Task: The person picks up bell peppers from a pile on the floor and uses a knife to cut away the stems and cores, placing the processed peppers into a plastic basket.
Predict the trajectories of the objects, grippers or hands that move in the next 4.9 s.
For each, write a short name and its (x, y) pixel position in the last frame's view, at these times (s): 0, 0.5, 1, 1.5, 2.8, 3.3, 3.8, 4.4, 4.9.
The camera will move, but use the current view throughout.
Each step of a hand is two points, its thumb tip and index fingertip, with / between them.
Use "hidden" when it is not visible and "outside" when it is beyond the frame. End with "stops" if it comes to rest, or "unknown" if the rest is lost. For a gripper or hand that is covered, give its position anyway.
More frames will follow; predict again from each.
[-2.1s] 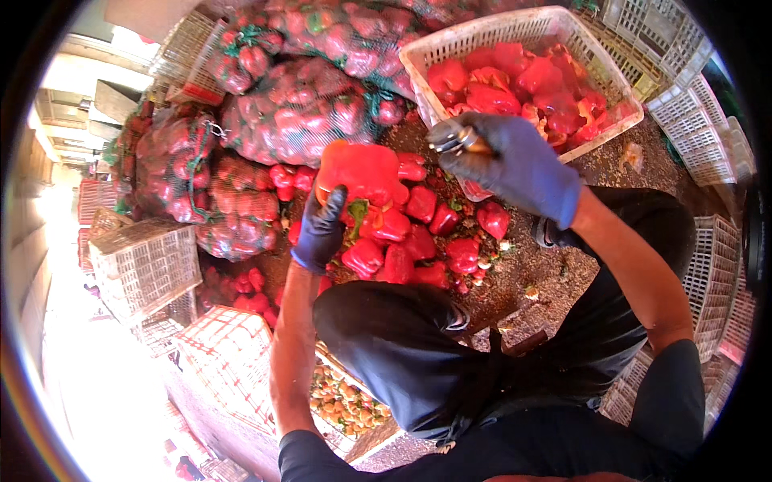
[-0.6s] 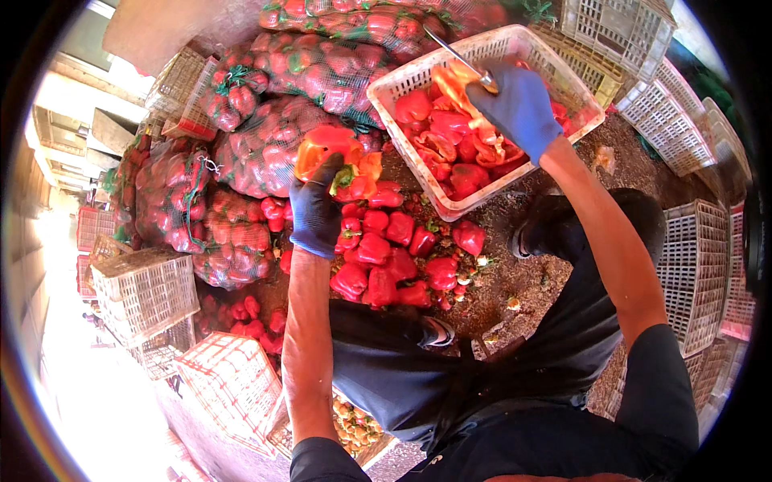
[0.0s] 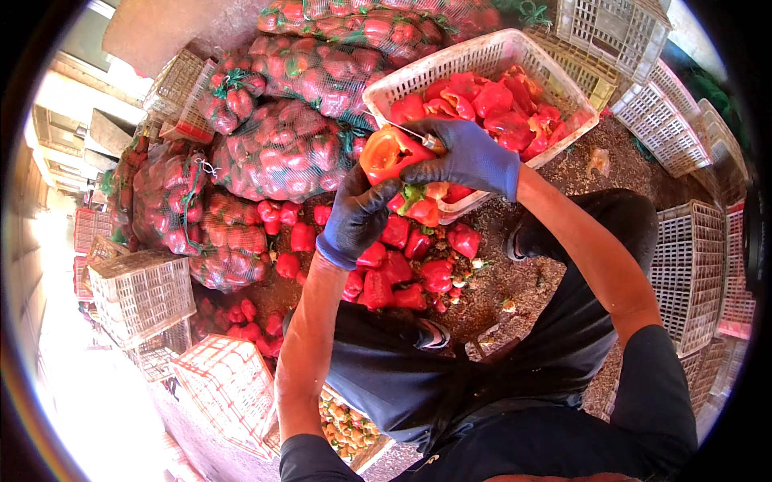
curved knife: (416, 135) (434, 113) (468, 86) (465, 70) (468, 64) (430, 97) (439, 84) (418, 137) (456, 91)
red bell pepper: (398, 166) (404, 187) (424, 140) (416, 130) (376, 137) (405, 136) (381, 148) (379, 145) (376, 142)
left hand: (392, 181)/(391, 142) (391, 188)/(393, 158) (411, 153)/(411, 140) (388, 137)/(383, 131) (357, 136)/(368, 128) (423, 154)/(418, 149) (400, 154)/(389, 149) (419, 179)/(403, 159) (371, 136)/(372, 123)
right hand: (405, 182)/(405, 127) (411, 156)/(414, 158) (437, 120)/(444, 118) (437, 113)/(442, 107) (443, 106)/(452, 98) (422, 144)/(429, 140) (451, 110)/(458, 100) (409, 172)/(418, 144) (448, 121)/(455, 115)

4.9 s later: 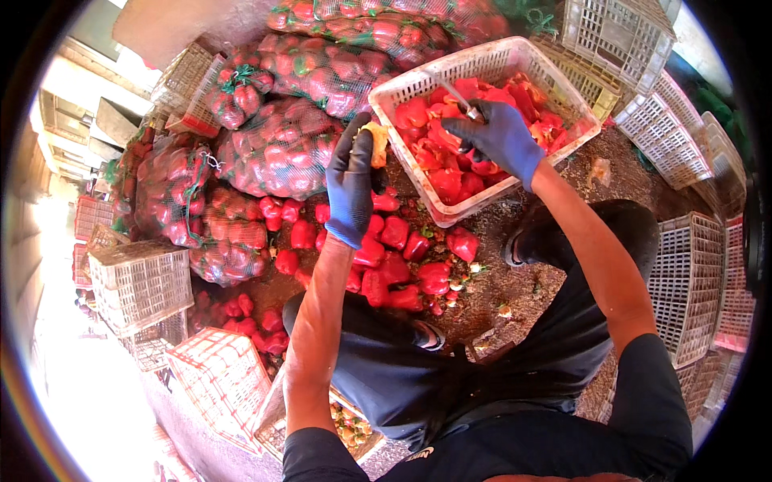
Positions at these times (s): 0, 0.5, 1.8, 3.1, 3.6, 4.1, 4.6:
curved knife: (456, 96) (407, 143) (459, 94) (371, 216) (391, 162) (401, 134) (406, 135)
red bell pepper: (376, 143) (404, 184) hidden hidden hidden hidden hidden
red bell pepper: hidden hidden hidden (292, 182) (364, 190) (378, 199) (387, 198)
left hand: (372, 137)/(373, 125) (401, 153)/(404, 157) (370, 266)/(378, 244) (278, 187)/(277, 177) (360, 208)/(363, 181) (375, 228)/(377, 195) (372, 197)/(378, 190)
right hand: (447, 125)/(454, 120) (410, 175)/(416, 147) (446, 114)/(452, 107) (374, 237)/(395, 233) (377, 205)/(378, 170) (393, 183)/(397, 176) (392, 183)/(396, 179)

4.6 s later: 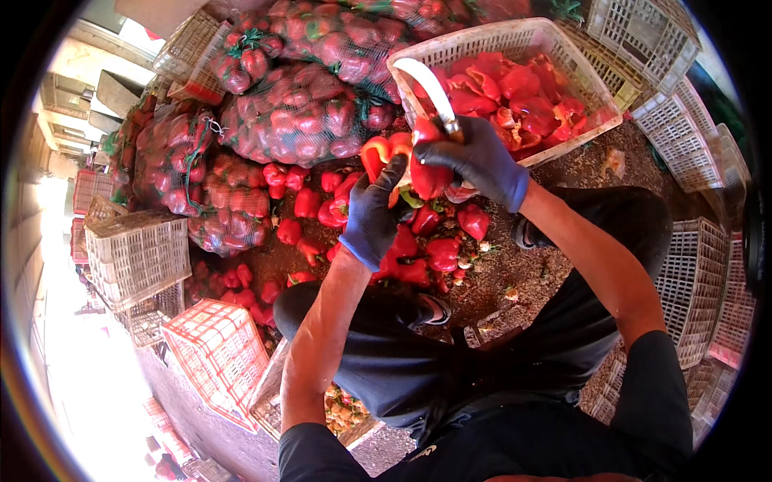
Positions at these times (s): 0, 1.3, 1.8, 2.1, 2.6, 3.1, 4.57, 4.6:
curved knife: (438, 96) (437, 107) (467, 66) (465, 96) (481, 51) (534, 41) (425, 93) (423, 96)
red bell pepper: (410, 163) (409, 177) (441, 130) (438, 137) (463, 88) hidden hidden hidden
red bell pepper: hidden hidden hidden hidden hidden (346, 211) (385, 140) (380, 136)
left hand: (393, 161)/(398, 156) (405, 187)/(375, 128) (351, 167)/(320, 128) (396, 158)/(402, 153) (383, 164)/(388, 150) (269, 342)/(267, 343) (392, 158)/(360, 110) (388, 153)/(352, 108)
right hand: (420, 146)/(422, 143) (421, 161)/(429, 157) (437, 127)/(461, 111) (438, 148)/(460, 109) (469, 93)/(494, 56) (510, 50)/(520, 40) (417, 133)/(427, 126) (416, 135)/(426, 129)

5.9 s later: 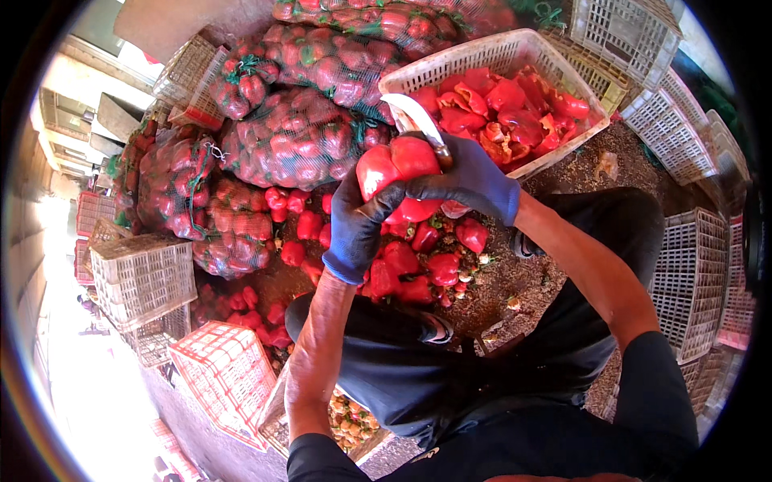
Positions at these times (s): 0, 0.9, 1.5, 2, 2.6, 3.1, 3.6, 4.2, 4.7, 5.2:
curved knife: (422, 120) (462, 106) (459, 107) (424, 147) (485, 79) (553, 37) (519, 63) (453, 89) (431, 111) (402, 165)
red bell pepper: (401, 175) (419, 160) (347, 174) (424, 191) (440, 141) hidden hidden hidden hidden hidden
red bell pepper: hidden hidden hidden hidden hidden (359, 252) (359, 252) (349, 244) (358, 241) (338, 232)
left hand: (396, 189)/(384, 152) (388, 175)/(400, 170) (363, 182)/(355, 172) (434, 211)/(403, 157) (383, 188)/(337, 138) (292, 180)/(321, 148) (268, 361)/(260, 352) (375, 272)/(353, 258) (388, 269)/(374, 251) (366, 256)/(353, 234)
right hand: (409, 183)/(401, 146) (436, 148)/(433, 150) (445, 151)/(460, 130) (428, 191)/(432, 141) (453, 122)/(457, 124) (530, 58)/(545, 44) (488, 75)/(491, 64) (443, 123)/(443, 118) (426, 148)/(433, 139) (400, 192)/(413, 188)

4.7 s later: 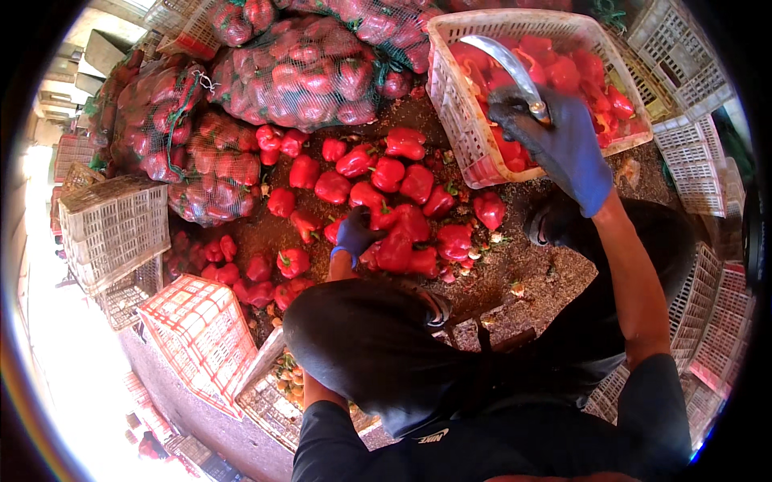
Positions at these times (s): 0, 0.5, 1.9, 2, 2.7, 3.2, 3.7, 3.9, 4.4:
curved knife: (516, 72) (460, 126) (470, 119) (489, 114) (523, 93) (517, 107) (500, 114) (491, 114) (500, 110)
red bell pepper: (372, 205) (372, 201) (472, 160) (479, 164) (505, 147) (507, 152) (523, 158) (512, 160) (514, 158)
left hand: (388, 234)/(373, 211) (375, 221)/(359, 193) (457, 174)/(437, 114) (458, 183)/(446, 119) (420, 157)/(408, 96) (419, 129)/(380, 76) (455, 147)/(437, 84) (447, 154)/(441, 110) (315, 108)/(317, 91)
right hand: (503, 115)/(505, 105) (458, 160)/(464, 156) (453, 201)/(448, 124) (460, 197)/(451, 131) (499, 135)/(499, 157) (484, 140)/(478, 147) (471, 167)/(470, 146) (472, 165)/(480, 138) (488, 158)/(505, 145)

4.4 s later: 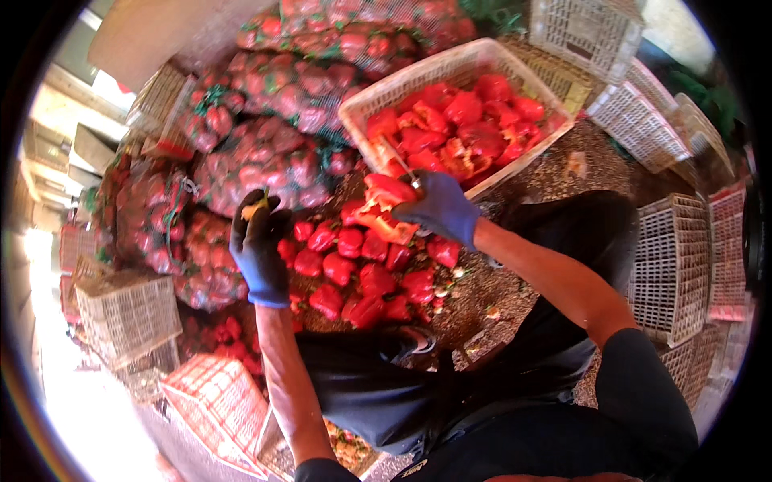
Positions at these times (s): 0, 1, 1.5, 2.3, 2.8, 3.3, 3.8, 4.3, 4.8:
curved knife: (401, 166) (489, 105) (453, 124) (332, 218) (352, 208) (359, 225) (359, 180) (365, 173) (378, 164)
long red bell pepper: (365, 312) (365, 312) (358, 311) (257, 235) (275, 231) (262, 230) (309, 215) (341, 217) (345, 240)
left hand: (259, 206)/(260, 192) (274, 416)/(265, 408) (369, 329)/(364, 300) (324, 250)/(286, 192) (332, 252)/(299, 183) (312, 243)/(284, 187) (320, 214)/(321, 174) (364, 219)/(363, 199) (362, 245)/(371, 227)
right hand: (398, 209)/(416, 193) (501, 63)/(479, 38) (442, 88)/(424, 70) (346, 241)/(345, 233) (359, 235)/(370, 245) (368, 241)/(381, 250) (351, 230)/(355, 217) (363, 236)/(359, 186) (376, 233)/(365, 216)

